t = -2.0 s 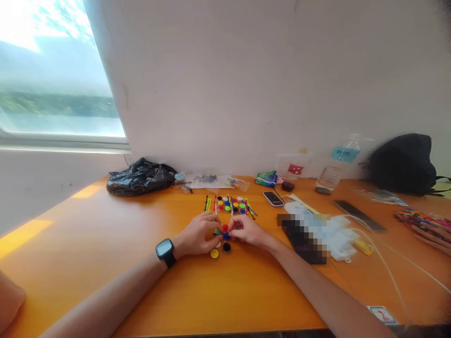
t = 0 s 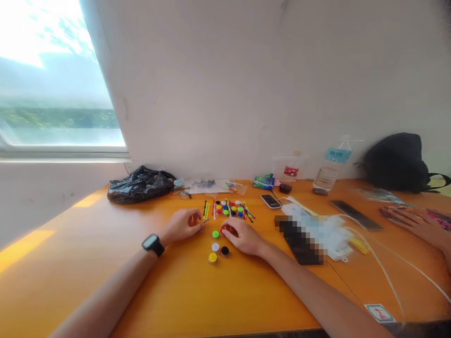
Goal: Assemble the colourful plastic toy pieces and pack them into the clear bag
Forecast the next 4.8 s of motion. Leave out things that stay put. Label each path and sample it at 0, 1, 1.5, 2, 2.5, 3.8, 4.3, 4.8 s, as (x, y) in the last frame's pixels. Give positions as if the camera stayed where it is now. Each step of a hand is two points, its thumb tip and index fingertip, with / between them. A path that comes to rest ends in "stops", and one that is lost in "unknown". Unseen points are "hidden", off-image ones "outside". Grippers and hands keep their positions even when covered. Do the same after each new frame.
green plastic stick: (204, 209) (204, 209) hidden hidden hidden (209, 231) stops
left hand: (202, 223)/(200, 223) (204, 226)/(202, 230) (209, 230)/(206, 233) (211, 232)/(208, 235) (210, 234)/(208, 236) (208, 230)/(209, 234) (211, 233)/(212, 234) (208, 230)/(212, 233)

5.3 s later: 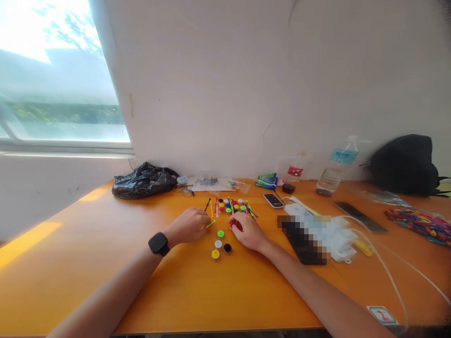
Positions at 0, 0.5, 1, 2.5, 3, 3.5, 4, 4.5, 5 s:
blue plastic disc: hidden hidden hidden (188, 222) (188, 222) (188, 222) (198, 225) (208, 227) (209, 231)
blue plastic stick: (184, 216) (184, 216) (184, 216) (184, 216) (184, 216) (184, 216) (196, 224) (208, 227) (212, 230)
green plastic stick: (211, 223) (214, 230) (221, 223) (215, 232) (214, 233) (215, 231) (215, 229) stops
left hand: (204, 226)/(205, 230) (209, 228)/(209, 233) (218, 225)/(221, 226) (221, 232)/(219, 236) (222, 233)/(219, 237) (221, 231)/(221, 231) (191, 216)/(195, 219) (207, 229)/(211, 228) (216, 231)/(220, 228)

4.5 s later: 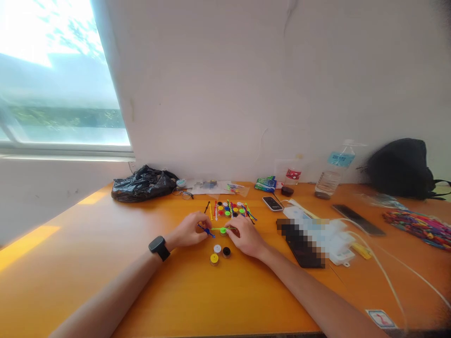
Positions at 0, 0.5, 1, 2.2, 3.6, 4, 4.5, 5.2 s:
blue plastic stick: (206, 231) (211, 233) (205, 234) hidden hidden hidden hidden (178, 233)
green plastic disc: (223, 230) (216, 231) (206, 230) hidden (181, 223) stops
green plastic stick: (217, 229) (215, 230) (212, 230) hidden (174, 220) stops
red plastic disc: hidden (232, 228) (230, 229) (229, 230) (220, 235) (220, 236) (219, 239) (217, 235)
red plastic stick: (215, 208) (215, 208) (215, 208) (215, 208) (215, 208) (213, 231) (215, 229) (217, 226)
left hand: (205, 233)/(210, 232) (215, 235)/(219, 231) (212, 237)/(216, 231) (203, 219)/(202, 219) (209, 227)/(216, 229) (210, 227)/(212, 233) (210, 220)/(216, 223) (220, 229)/(220, 229)
right hand: (227, 230)/(226, 232) (228, 227)/(223, 228) (232, 234)/(222, 229) (228, 231)/(228, 224) (225, 233)/(221, 232) (225, 236)/(223, 237) (224, 240)/(221, 241) (226, 226)/(225, 223)

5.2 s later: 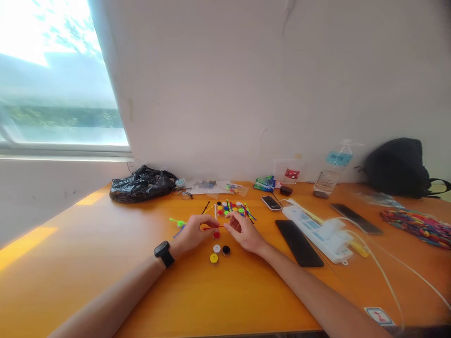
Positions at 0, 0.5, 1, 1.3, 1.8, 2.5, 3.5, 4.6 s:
red plastic disc: (216, 235) (216, 235) (216, 235) (216, 235) (216, 235) (198, 227) hidden (166, 235)
red plastic stick: (216, 226) (214, 231) (212, 233) (213, 234) (217, 238) hidden hidden (159, 239)
yellow plastic stick: (209, 209) (209, 209) (209, 209) (209, 209) (209, 209) (209, 209) (209, 209) (207, 220)
left hand: (219, 229)/(220, 228) (220, 235)/(221, 235) (220, 238)/(218, 241) (219, 240)/(219, 237) (216, 226)/(218, 225) (202, 228)/(197, 231) (195, 224)/(207, 208) (203, 227)/(207, 230)
right hand: (225, 225)/(225, 223) (223, 230)/(223, 237) (223, 231)/(224, 236) (223, 230)/(224, 233) (224, 226)/(225, 233) (224, 235)/(227, 242) (223, 236)/(225, 242) (216, 264)/(211, 248)

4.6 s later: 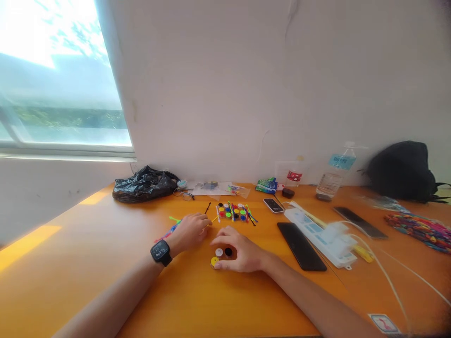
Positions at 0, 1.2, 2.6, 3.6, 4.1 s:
yellow plastic disc: (214, 261) (218, 232) (218, 231) (210, 229) (206, 228)
yellow plastic stick: (209, 222) (205, 222) (220, 229) (223, 231) (211, 225)
left hand: (205, 228)/(208, 232) (209, 221)/(210, 223) (220, 231)/(218, 233) (218, 233)/(217, 235) (209, 228)/(206, 232)
right hand: (217, 266)/(213, 250) (225, 239)/(220, 228) (227, 228)/(225, 230) stops

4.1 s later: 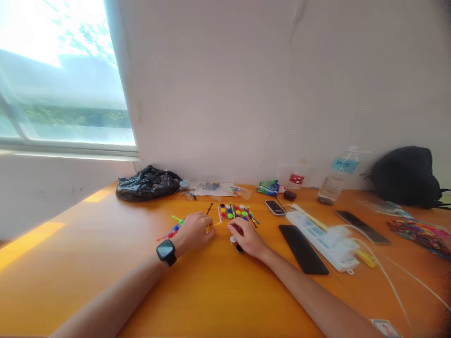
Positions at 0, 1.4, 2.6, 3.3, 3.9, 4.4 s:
yellow plastic disc: (209, 228) (180, 226) stops
yellow plastic stick: (214, 225) (181, 223) stops
white plastic disc: (233, 239) (230, 240) (224, 238) stops
white plastic stick: (220, 215) (220, 215) (225, 224) (223, 235) (224, 238) (230, 242)
right hand: (229, 226)/(229, 231) (229, 237)/(226, 234) (231, 226)/(227, 218) (231, 237)/(230, 239) (232, 239)/(233, 241) (231, 225)/(232, 233)

